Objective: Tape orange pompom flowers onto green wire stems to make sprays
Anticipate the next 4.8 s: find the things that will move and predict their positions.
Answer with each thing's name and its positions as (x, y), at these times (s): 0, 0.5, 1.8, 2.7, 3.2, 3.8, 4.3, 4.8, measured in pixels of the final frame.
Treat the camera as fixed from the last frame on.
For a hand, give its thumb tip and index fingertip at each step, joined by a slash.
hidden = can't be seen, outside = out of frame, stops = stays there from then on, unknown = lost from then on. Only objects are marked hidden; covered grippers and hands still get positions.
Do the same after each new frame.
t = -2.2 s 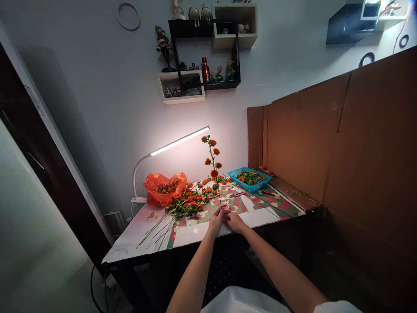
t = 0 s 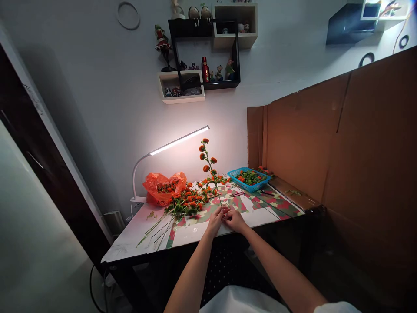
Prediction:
orange pompom flower spray: (211, 170) (216, 171) (186, 201) (183, 202) (186, 204) (181, 207) stops
green wire stem: hidden hidden hidden hidden hidden (247, 201) (214, 210) (216, 216)
left hand: (225, 208)/(228, 208) (227, 209)/(229, 210) (174, 219)/(173, 216) (171, 215)/(170, 217) (174, 217)/(173, 218) (191, 205)/(190, 204) (206, 182)/(208, 186) (209, 186)/(211, 190)
right hand: (224, 219)/(224, 223) (223, 219)/(226, 224) (257, 204)/(259, 204) unknown

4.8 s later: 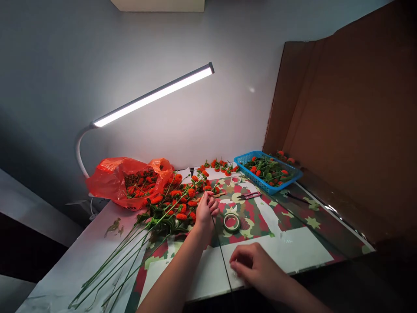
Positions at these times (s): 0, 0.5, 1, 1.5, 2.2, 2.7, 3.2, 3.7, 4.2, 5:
green wire stem: (221, 248) (226, 255) (225, 250) (224, 257) (230, 258) (229, 261) (231, 259) (229, 260) (227, 257) (218, 257)
green floral tape roll: (231, 223) (229, 216) (248, 204) (242, 205) (242, 208) (242, 207) (241, 208) (241, 210) (239, 209) (244, 213)
left hand: (208, 188)/(212, 195) (222, 198)/(224, 196) (220, 196)/(219, 191) (221, 196)/(223, 195) (227, 203)/(225, 194) (234, 200)/(232, 198) (230, 198)/(229, 201) (228, 198)/(227, 204) (228, 198)/(226, 205) (233, 202)/(230, 208)
right hand: (234, 264)/(233, 271) (232, 224)/(232, 225) (246, 206)/(244, 206) (237, 206)/(237, 203) (234, 197)/(236, 199) (236, 198)/(237, 199) (233, 197)/(234, 200) (231, 199)/(232, 201) (228, 201)/(231, 203) (231, 204)/(228, 203)

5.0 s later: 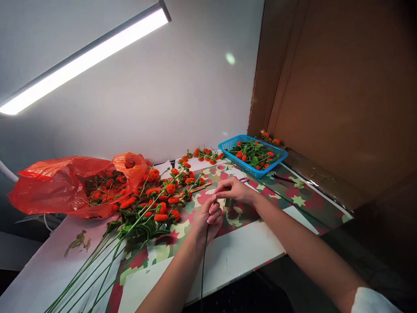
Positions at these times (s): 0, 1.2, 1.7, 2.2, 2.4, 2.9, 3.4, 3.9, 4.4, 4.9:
green wire stem: (204, 258) (218, 253) (214, 255) (216, 255) (217, 255) (218, 255) (220, 253) (224, 251) stops
right hand: (216, 197)/(213, 196) (214, 193)/(216, 195) (215, 193)/(217, 195) (215, 193)/(215, 195) (215, 192)/(217, 194) (215, 193)/(214, 195) (215, 190)/(220, 193) (216, 190)/(220, 192) (217, 191)/(212, 186) (218, 188)/(219, 191)

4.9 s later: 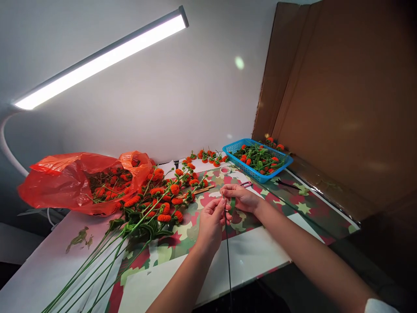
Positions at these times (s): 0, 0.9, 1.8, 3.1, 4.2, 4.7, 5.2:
green wire stem: (229, 256) (222, 256) (217, 258) (204, 262) (201, 260) (213, 259) (224, 257)
left hand: (226, 199)/(227, 202) (223, 194)/(218, 194) (224, 194)/(221, 197) (223, 197)/(222, 201) (221, 199)/(219, 203) (225, 201)/(223, 203) (226, 201)/(225, 203)
right hand: (223, 191)/(224, 194) (220, 194)/(221, 196) (222, 193)/(222, 193) (221, 196)/(223, 198) (220, 199)/(219, 198) (220, 195)/(221, 198) (221, 196)/(217, 197)

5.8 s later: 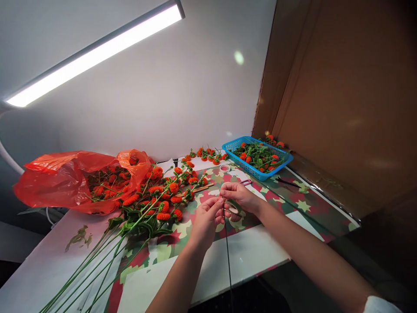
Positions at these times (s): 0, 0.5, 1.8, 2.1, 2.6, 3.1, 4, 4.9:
green wire stem: (228, 254) (231, 254) (227, 250) (222, 245) (213, 250) (212, 254) (206, 256) (197, 262)
green floral tape roll: (233, 207) (235, 208) (234, 209) (230, 203) (229, 206) (233, 207) (223, 208) (223, 208)
pink thread snips: (246, 183) (246, 183) (246, 183) (246, 183) (246, 183) (246, 183) (228, 179) (223, 192)
left hand: (227, 199)/(225, 201) (229, 201)/(228, 203) (230, 197)/(229, 199) (222, 198)/(222, 200) (212, 194)/(215, 196) (216, 195)/(208, 198) (215, 189)/(210, 185) (220, 197)/(215, 193)
right hand: (221, 192)/(223, 197) (222, 194)/(219, 196) (224, 189)/(228, 197) (222, 192)/(220, 193) (223, 191)/(224, 193) (219, 198)/(221, 199) (231, 177)/(228, 183) (225, 192)/(225, 196)

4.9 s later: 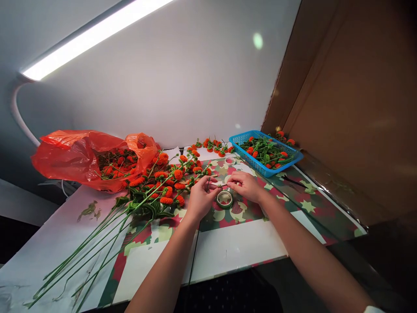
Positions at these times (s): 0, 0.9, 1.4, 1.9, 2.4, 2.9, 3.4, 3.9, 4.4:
green wire stem: (195, 246) (198, 243) (213, 243) (221, 244) (221, 244) (217, 243) stops
pink thread snips: (226, 183) (245, 174) stops
left hand: (223, 188)/(217, 183) (220, 183)/(212, 181) (213, 184)/(215, 182) (223, 186)/(220, 185) stops
right hand: (228, 183)/(227, 187) (216, 186)/(210, 182) (219, 183)/(215, 178) (221, 181)/(218, 173) (220, 184)/(217, 178) (218, 185)/(214, 179) (217, 185)/(214, 183) (217, 184)/(216, 183) (218, 186)/(220, 186)

